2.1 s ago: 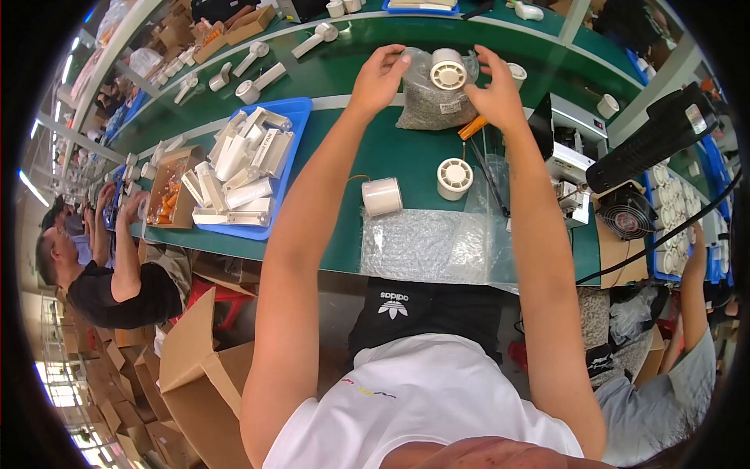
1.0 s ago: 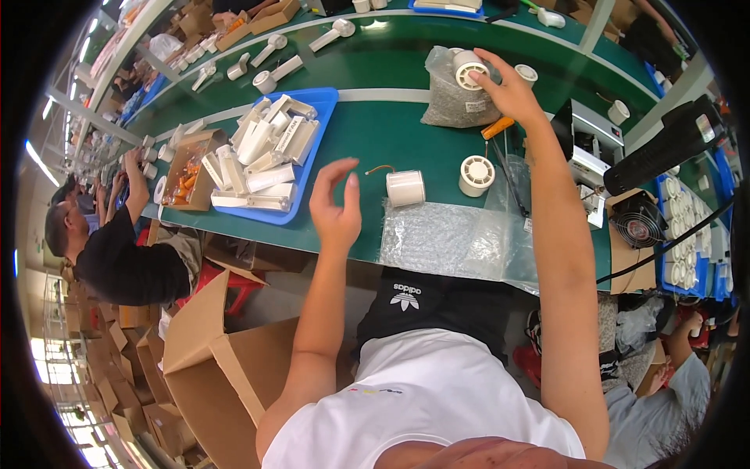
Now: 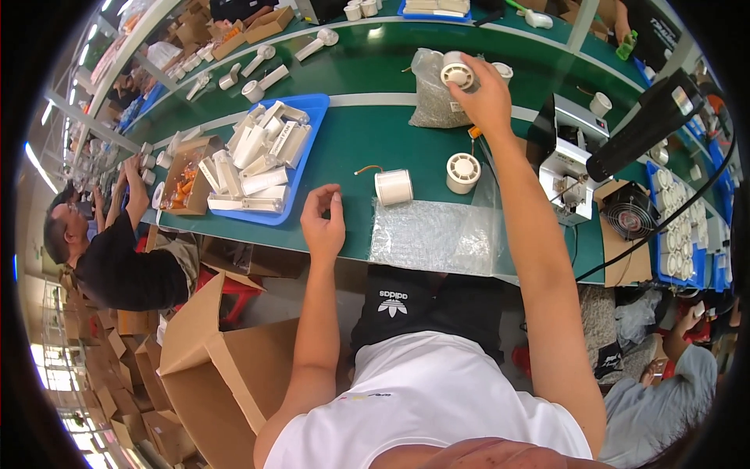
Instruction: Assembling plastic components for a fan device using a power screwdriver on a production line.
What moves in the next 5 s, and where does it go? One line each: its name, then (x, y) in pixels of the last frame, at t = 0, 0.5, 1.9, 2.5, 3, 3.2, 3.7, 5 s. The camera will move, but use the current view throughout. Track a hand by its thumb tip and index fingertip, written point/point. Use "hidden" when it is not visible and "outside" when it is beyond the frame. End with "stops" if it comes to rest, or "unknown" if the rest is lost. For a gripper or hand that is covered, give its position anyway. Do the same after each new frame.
left hand: (335, 194)/(334, 188) (337, 193)/(337, 186) (421, 301)/(417, 303) (440, 299)/(440, 287) (392, 78)/(387, 70) (440, 73)/(429, 49) (449, 84)/(449, 52) (446, 63)/(447, 47)
right hand: (451, 84)/(460, 57) (452, 87)/(478, 58) (491, 142)/(502, 109) (490, 175)/(482, 164) (454, 274)/(441, 269) (490, 183)/(482, 156) (482, 118)/(500, 90) (456, 72)/(470, 49)

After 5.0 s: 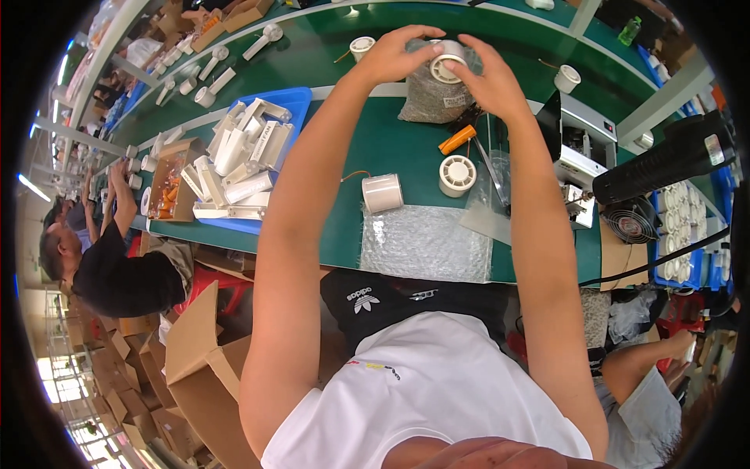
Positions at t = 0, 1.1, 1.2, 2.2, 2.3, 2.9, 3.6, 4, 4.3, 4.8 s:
white cylindrical fan head with wire: (362, 48) (362, 48) (362, 48) (332, 46) (335, 38) (446, 288) (412, 259) (400, 255) (405, 252) (426, 248)
white plastic fan handle shell: hidden hidden hidden hidden hidden hidden hidden (240, 174) (240, 161) (498, 246)
left hand: (438, 53)/(439, 34) (395, 65)/(388, 40) (390, 67)/(383, 43) (350, 55)/(326, 48) (352, 45)/(327, 32) (444, 282)/(437, 231) (439, 256)/(439, 217) (449, 255)/(446, 215) (447, 256)/(446, 222) (439, 248)/(438, 213)
right hand: (450, 63)/(466, 37) (453, 47)/(455, 33) (460, 42)/(461, 30) (412, 285)/(404, 282) (415, 275)/(409, 272) (454, 280)/(463, 233) (458, 191)/(449, 171) (270, 168)/(259, 160) (254, 167)/(243, 151) (488, 258)/(497, 233)

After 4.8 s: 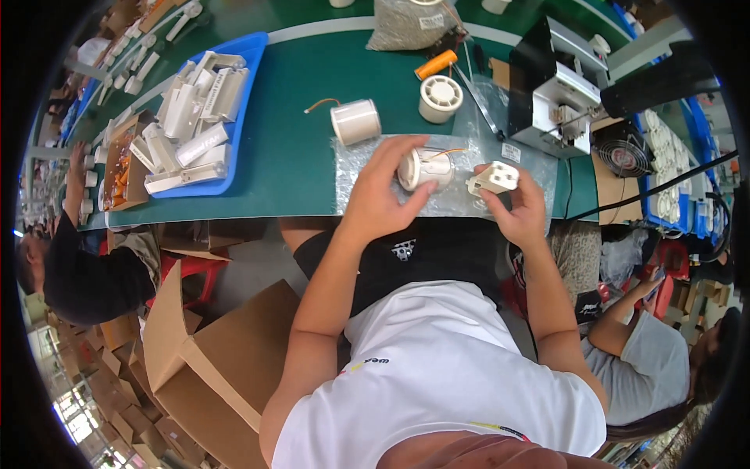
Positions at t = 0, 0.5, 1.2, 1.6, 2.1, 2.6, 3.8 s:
white cylindrical fan head with wire: (427, 169) (427, 177) (416, 176) (416, 177) (423, 168) (401, 184) (438, 185)
white plastic fan handle shell: (493, 179) (510, 165) (462, 158) (465, 156) (446, 160) (412, 176) (462, 159)
black power screwdriver: (662, 82) (662, 82) (662, 82) (662, 82) (662, 82) (662, 82) (683, 108)
left hand: (428, 185)/(424, 144) (425, 195)/(424, 152) (428, 195)/(427, 151) (432, 197)/(430, 147) (438, 193)/(417, 141) (398, 195)/(397, 178) (422, 145)/(430, 135)
right hand: (483, 194)/(491, 165) (509, 178)/(518, 147) (449, 179)/(450, 133) (449, 180)/(458, 142) (432, 181)/(444, 147) (426, 196)/(427, 159) unknown

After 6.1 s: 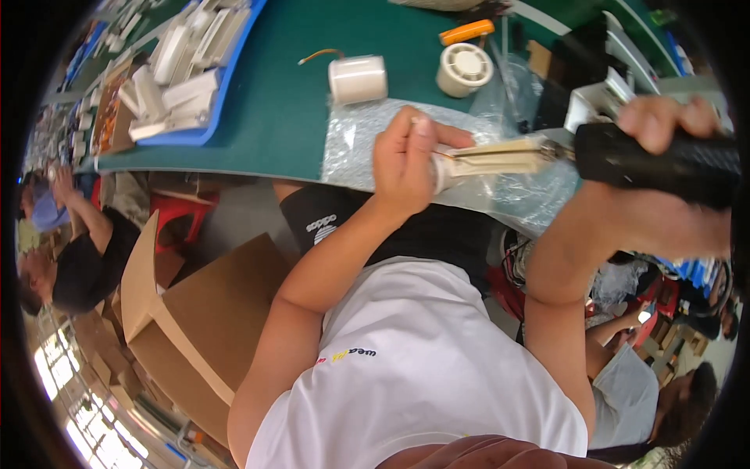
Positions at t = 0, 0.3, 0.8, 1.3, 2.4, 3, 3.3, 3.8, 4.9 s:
white cylindrical fan head with wire: (443, 171) (461, 173) (475, 180) (443, 179) (442, 178) (470, 178) (450, 180) (436, 181) (439, 198)
white plastic fan handle shell: (498, 158) (501, 149) (516, 162) (495, 158) (496, 166) (510, 164) (497, 165) (496, 170) (500, 189)
black power screwdriver: hidden (715, 232) (683, 129) (679, 202) (674, 190) (708, 142) (692, 214) (666, 180) (718, 191)
left hand: (421, 120)/(436, 138) (410, 117)/(425, 135) (409, 115)/(413, 143) (419, 118)/(439, 137) (422, 119)/(439, 139) (410, 120)/(427, 139) (418, 120)/(435, 141) (431, 126)/(443, 145) (423, 127)/(427, 147)

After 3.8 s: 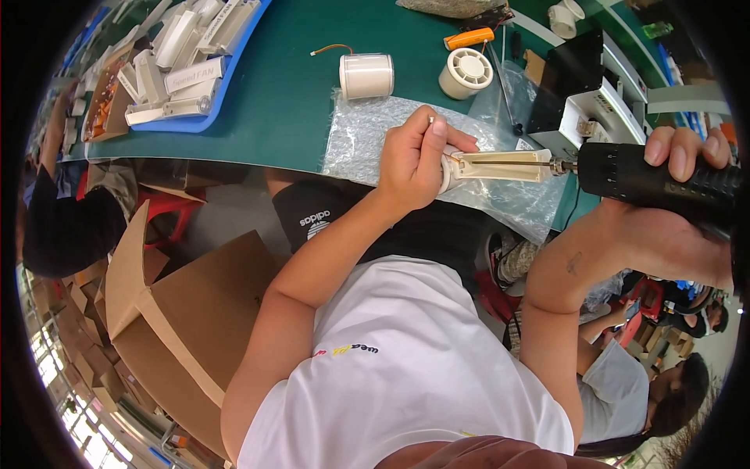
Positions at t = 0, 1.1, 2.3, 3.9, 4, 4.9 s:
white cylindrical fan head with wire: (448, 171) (457, 189) outside stops
white plastic fan handle shell: (502, 165) (512, 183) outside stops
black power screwdriver: (656, 178) (700, 187) (677, 89) stops
white cylindrical fan head with wire: hidden outside outside (401, 216) (405, 217) (440, 196)
left hand: (440, 122)/(449, 142) (434, 121)/(435, 142) outside (423, 233)/(450, 191) (425, 231)/(452, 190) (459, 219)/(472, 171)

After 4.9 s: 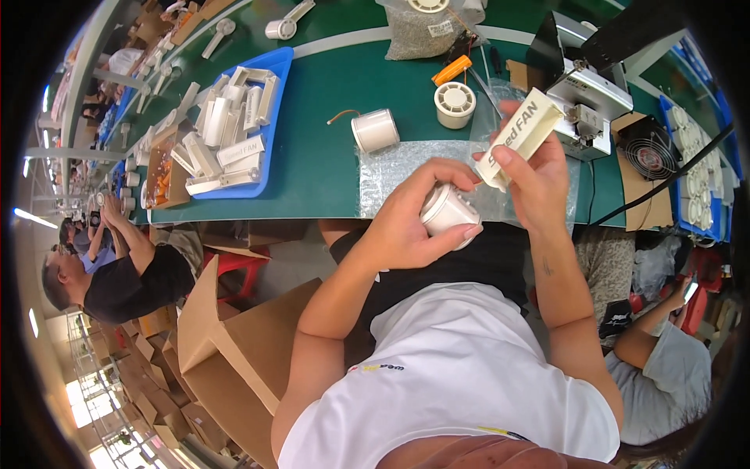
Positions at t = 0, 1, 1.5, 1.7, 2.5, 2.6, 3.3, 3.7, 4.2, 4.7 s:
black power screwdriver: (627, 32) (627, 32) (627, 32) (627, 32) (627, 32) (627, 32) (620, 31) (697, 111) (661, 90) (617, 95)
white cylindrical fan head with wire: (450, 216) (462, 192) (462, 192) (463, 193) (460, 195) (457, 193) (458, 184) stops
white plastic fan handle shell: (518, 137) (485, 167) (482, 163) (492, 165) (455, 177) (454, 177) (466, 158) (482, 158) (480, 162) (496, 159)
left hand: (471, 232)/(471, 188) (479, 213)/(459, 162) (470, 212)/(456, 166) (468, 212)/(455, 166) (456, 206)/(454, 182) (451, 200)/(451, 182) (430, 159)/(432, 159) (438, 160)/(440, 159) (439, 162)/(441, 163) (446, 161)/(448, 162)
right hand: (492, 150)/(511, 105) (476, 195)/(478, 166) (477, 197)/(473, 163) (478, 197)/(475, 165) (462, 205)/(458, 174) (461, 206)/(457, 174) unknown

